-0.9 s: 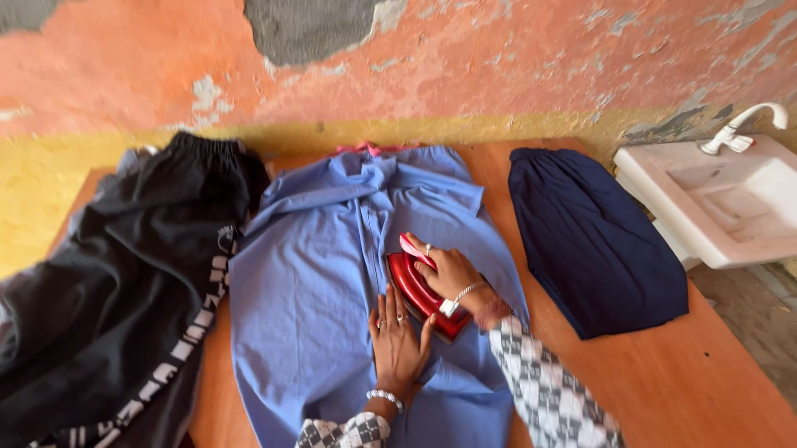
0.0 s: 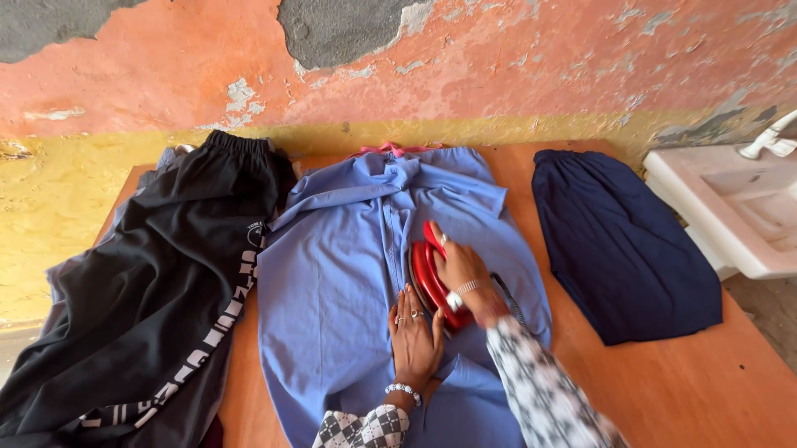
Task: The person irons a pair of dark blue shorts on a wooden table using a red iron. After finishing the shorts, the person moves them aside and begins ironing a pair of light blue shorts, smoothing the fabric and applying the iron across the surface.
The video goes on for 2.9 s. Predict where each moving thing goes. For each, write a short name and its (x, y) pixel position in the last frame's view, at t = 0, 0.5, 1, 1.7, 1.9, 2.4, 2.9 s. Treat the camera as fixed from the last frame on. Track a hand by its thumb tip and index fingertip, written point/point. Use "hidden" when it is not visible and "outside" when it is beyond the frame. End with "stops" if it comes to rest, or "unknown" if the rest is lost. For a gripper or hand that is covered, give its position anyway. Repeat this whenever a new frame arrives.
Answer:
red iron: (438, 280) (451, 250) (464, 290) (478, 252) (470, 290) (457, 277) (431, 305)
left hand: (439, 309)/(408, 287) (421, 323)/(405, 288) (426, 313)/(408, 286) (425, 314)/(404, 288) (432, 322)/(415, 297) (392, 346)/(382, 319) (329, 322)/(312, 303)
right hand: (435, 253)/(436, 219) (451, 222)/(454, 191) (463, 261)/(468, 225) (475, 225)/(479, 208) (472, 268)/(462, 244) (458, 251)/(446, 219) (436, 289)/(402, 278)

